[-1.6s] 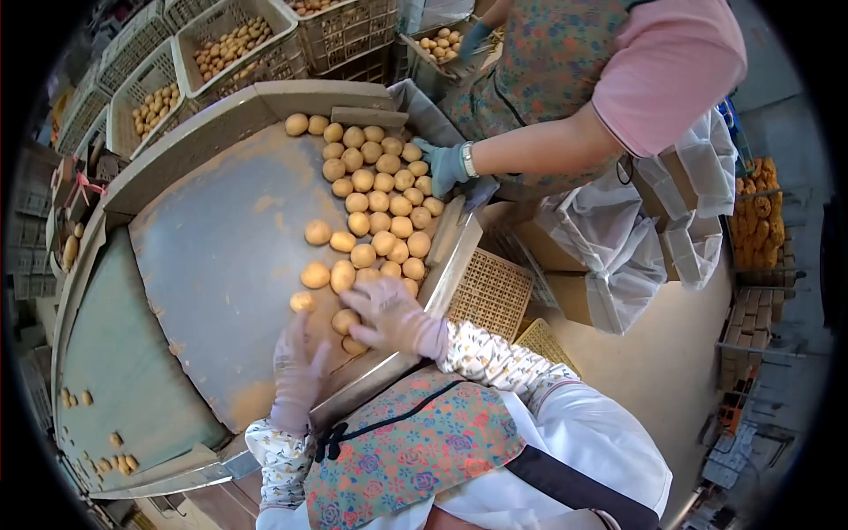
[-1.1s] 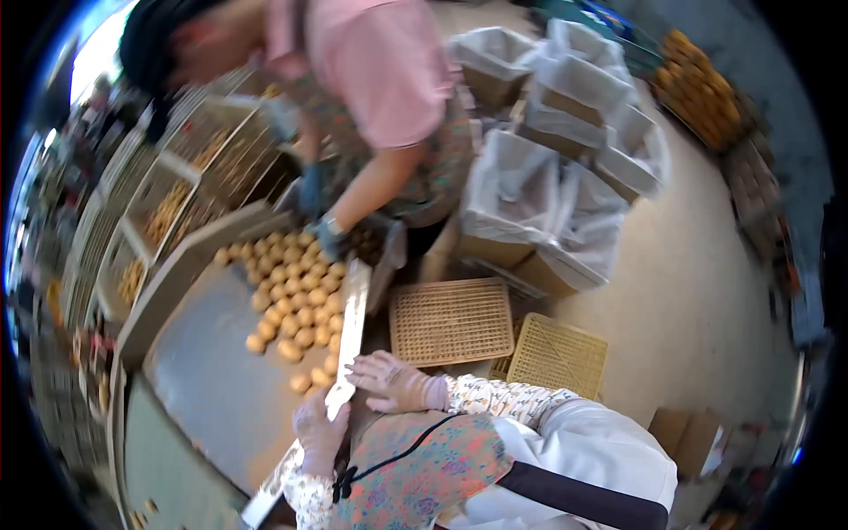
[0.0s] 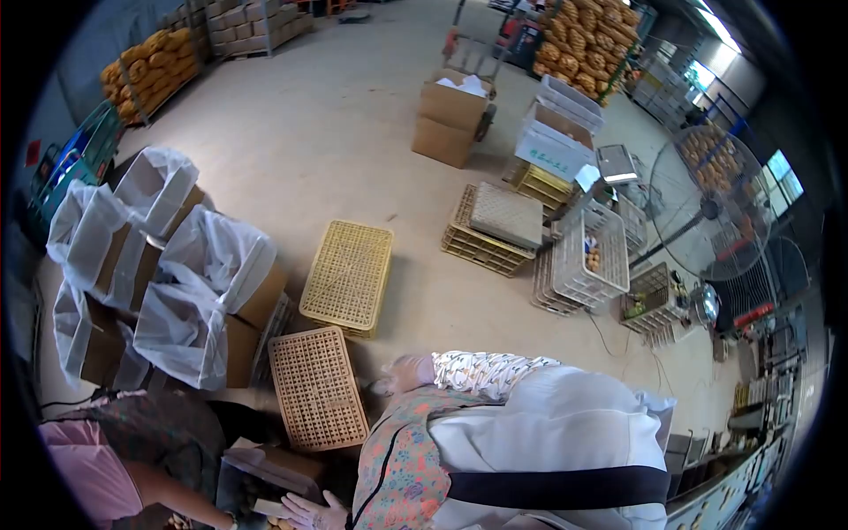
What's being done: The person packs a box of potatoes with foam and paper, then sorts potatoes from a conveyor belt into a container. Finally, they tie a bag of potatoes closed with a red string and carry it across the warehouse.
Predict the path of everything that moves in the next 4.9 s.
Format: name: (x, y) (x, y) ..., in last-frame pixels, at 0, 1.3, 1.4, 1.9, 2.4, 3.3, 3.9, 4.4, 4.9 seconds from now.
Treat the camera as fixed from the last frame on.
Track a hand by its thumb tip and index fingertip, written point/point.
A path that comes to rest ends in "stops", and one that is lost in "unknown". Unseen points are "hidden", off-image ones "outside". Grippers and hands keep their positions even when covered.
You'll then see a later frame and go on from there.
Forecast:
left hand: (326, 487)/(287, 492) (311, 485)/(309, 490) (316, 481)/(301, 482) (313, 469)/(295, 469) (374, 408)/(364, 418) (579, 226)/(572, 224) (607, 275)/(607, 273) (685, 380)/(681, 382) (660, 403)/(654, 404)
right hand: (387, 389)/(387, 372) (498, 244)/(509, 225) (544, 234)/(562, 218) (595, 211)/(615, 208) (552, 242)/(553, 241) (635, 381)/(638, 391) (653, 412)/(649, 415) (654, 486)/(641, 501) (609, 528)/outside

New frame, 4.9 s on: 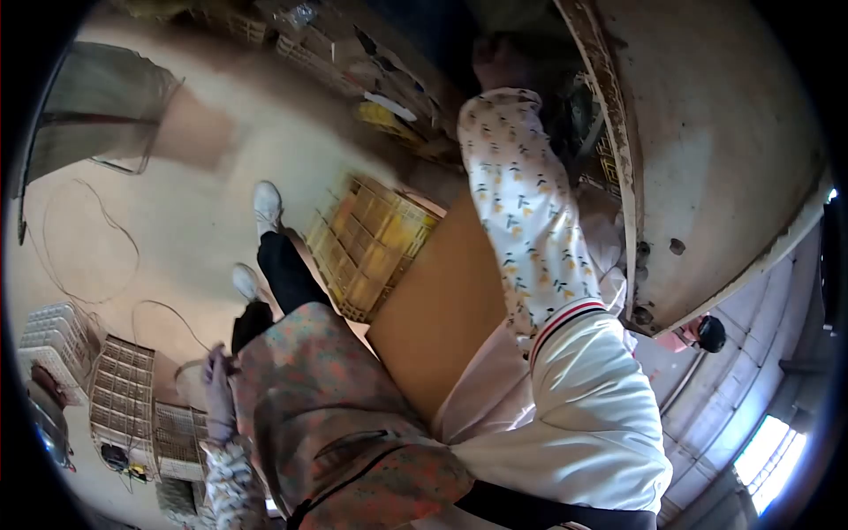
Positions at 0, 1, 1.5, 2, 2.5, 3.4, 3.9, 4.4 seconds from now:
empty green woven sack: hidden (433, 134) (314, 405) (408, 415) (522, 422) (497, 460) (498, 439) (511, 438)
red string: hidden hidden (317, 443) (420, 437) (460, 450) (497, 459) hidden hidden
left hand: (216, 357)/(222, 345) (228, 344)/(225, 316) (255, 406)/(261, 386) (415, 450)/(403, 426) (509, 436)/(512, 427) (509, 441)/(505, 441) (511, 426)/(508, 423) (510, 419)/(506, 416)
right hand: (487, 51)/(497, 50) (381, 173)/(376, 167) (402, 436)/(398, 435) (427, 443)/(426, 440) (513, 436)/(506, 430) (493, 476)/(486, 472) (486, 456)/(484, 454) (507, 446)/(507, 445)

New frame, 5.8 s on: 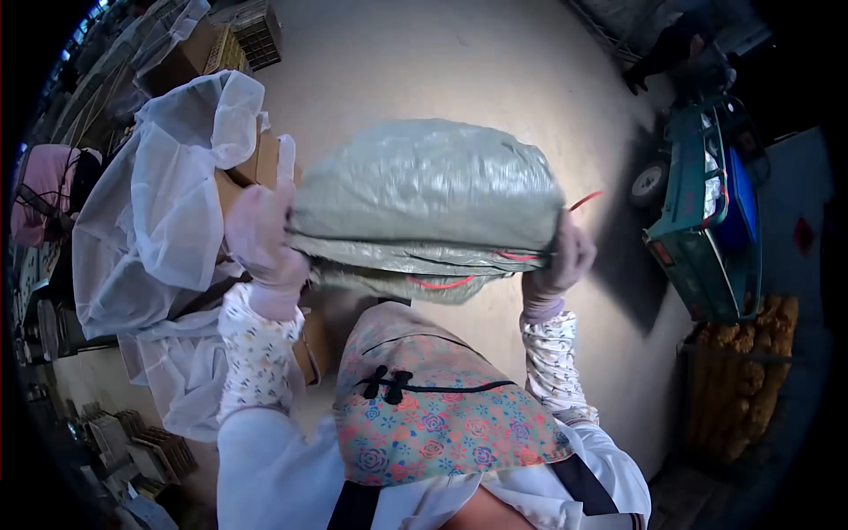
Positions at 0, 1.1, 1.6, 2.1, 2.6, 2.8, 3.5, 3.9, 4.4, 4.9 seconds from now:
empty green woven sack: (424, 205) (269, 42) (210, 59) (173, 104) (172, 147) (191, 157) (228, 173) stops
red string: (510, 257) (270, 35) (212, 55) hidden hidden hidden (221, 148) (224, 155) stops
left hand: (317, 205)/(319, 183) (254, 51)/(251, 51) (205, 68)/(207, 68) (179, 104)/(174, 108) (179, 135)/(175, 140) (198, 146)/(199, 150) (218, 148)/(222, 150) stops
right hand: (523, 232)/(539, 202) (295, 36)/(293, 37) (227, 47)/(225, 51) (185, 93)/(178, 103) (183, 129)/(185, 139) (178, 136)/(180, 143) (182, 189)/(178, 191) (191, 188)/(189, 189) (216, 180)/(216, 181) (212, 149)/(209, 150)

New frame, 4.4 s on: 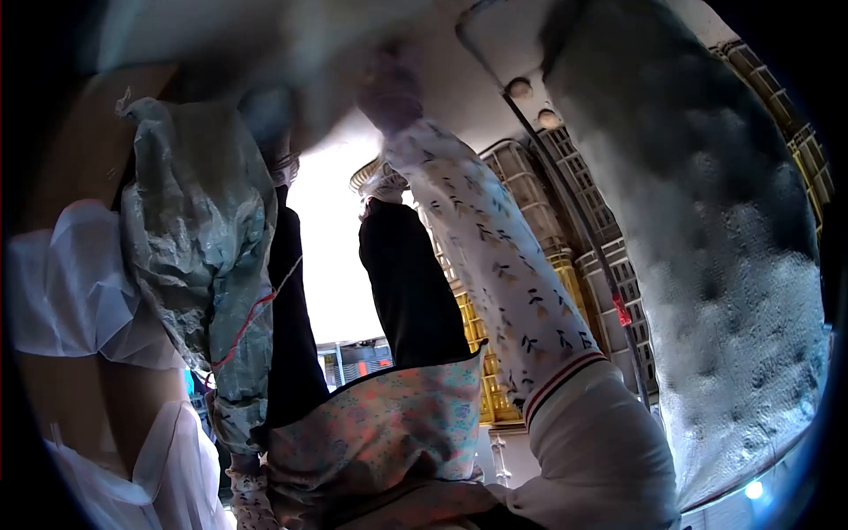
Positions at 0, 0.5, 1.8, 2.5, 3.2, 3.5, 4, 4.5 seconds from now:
empty green woven sack: (201, 245) (199, 248) (241, 270) (245, 332) (256, 274) (268, 436) outside outside
red string: (245, 327) (241, 328) hidden (311, 370) (348, 357) (403, 448) outside outside
small potato: (549, 119) (541, 122) outside hidden hidden hidden hidden hidden
left hand: (247, 397)/(240, 375) (258, 401)/(250, 380) (236, 420)/(223, 401) (259, 456)/(243, 422) (303, 448)/(287, 422) (288, 482)/(273, 453) outside unknown
right hand: (381, 71)/(381, 67) (507, 119)/(519, 114) (427, 485)/(459, 455) outside (490, 93)/(502, 80) outside outside (682, 487)/(712, 455)

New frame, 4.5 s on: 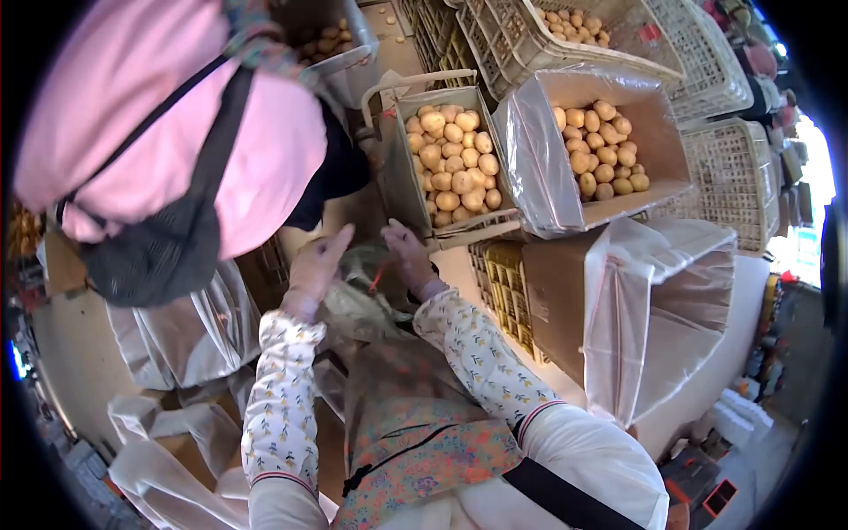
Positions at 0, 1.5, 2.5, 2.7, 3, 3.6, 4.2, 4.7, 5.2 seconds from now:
empty green woven sack: (360, 291) (344, 198) (298, 293) (285, 334) (281, 333) (145, 287) (494, 86) (379, 176) (389, 164)
green sack filled with potatoes: (444, 162) (420, 184) (353, 281) (335, 302) (339, 312) (342, 306) (347, 298) stops
red string: (376, 278) hidden hidden hidden hidden (187, 282) (478, 132) (445, 183) (435, 208)
left hand: (349, 231)/(347, 252) (383, 208)/(378, 222) (353, 362)/(351, 363) (353, 365)/(352, 365) (294, 381)/(300, 380) unknown
right hand: (391, 242)/(390, 225) (423, 92)/(436, 54) (369, 259)/(378, 253) (351, 255)/(357, 257) (365, 283)/(369, 283) (265, 346)/(241, 272) (524, 104)/(522, 99) (453, 156)/(447, 161) (443, 153)/(437, 119)

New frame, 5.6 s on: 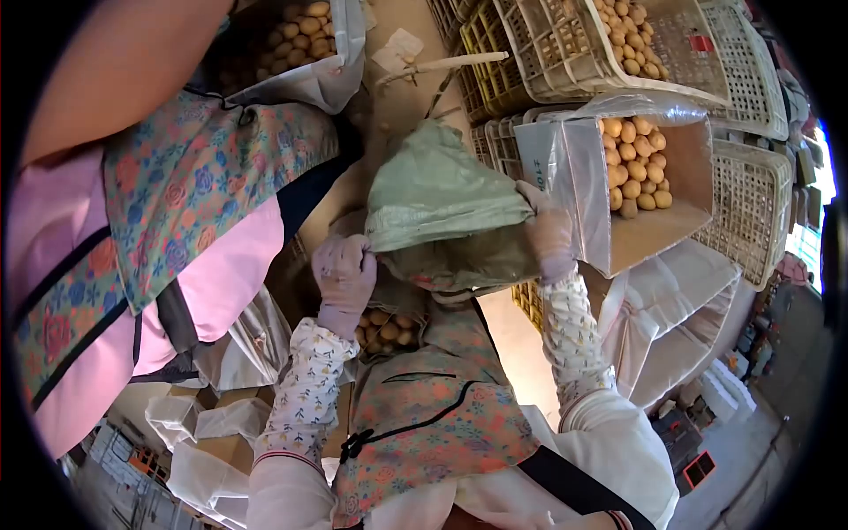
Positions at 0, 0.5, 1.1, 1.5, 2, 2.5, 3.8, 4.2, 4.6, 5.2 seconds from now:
empty green woven sack: (444, 212) (461, 212) (434, 214) (465, 218) (461, 237) (416, 257) (397, 219) (380, 227) (377, 237) (407, 230)
red string: (421, 280) (393, 245) (367, 198) (406, 238) (411, 248) (423, 292) (428, 199) (366, 276) (373, 311) (413, 338)
left hand: (361, 247)/(354, 235) (372, 217)/(370, 215) (368, 224)/(355, 183) (405, 252)/(385, 223) (415, 291)/(412, 274) (409, 314)/(403, 288) (309, 233)/(304, 223) (336, 286)/(309, 262) (357, 317)/(353, 313) (377, 346)/(377, 343)
right hand: (530, 211)/(521, 185) (536, 202)/(543, 173) (507, 186)/(495, 171) (528, 222)/(518, 210) (421, 279)/(439, 258) (493, 271)/(467, 267) (503, 176)/(492, 159) (422, 258)/(420, 227) (385, 231)/(388, 212) (428, 275)/(420, 268)

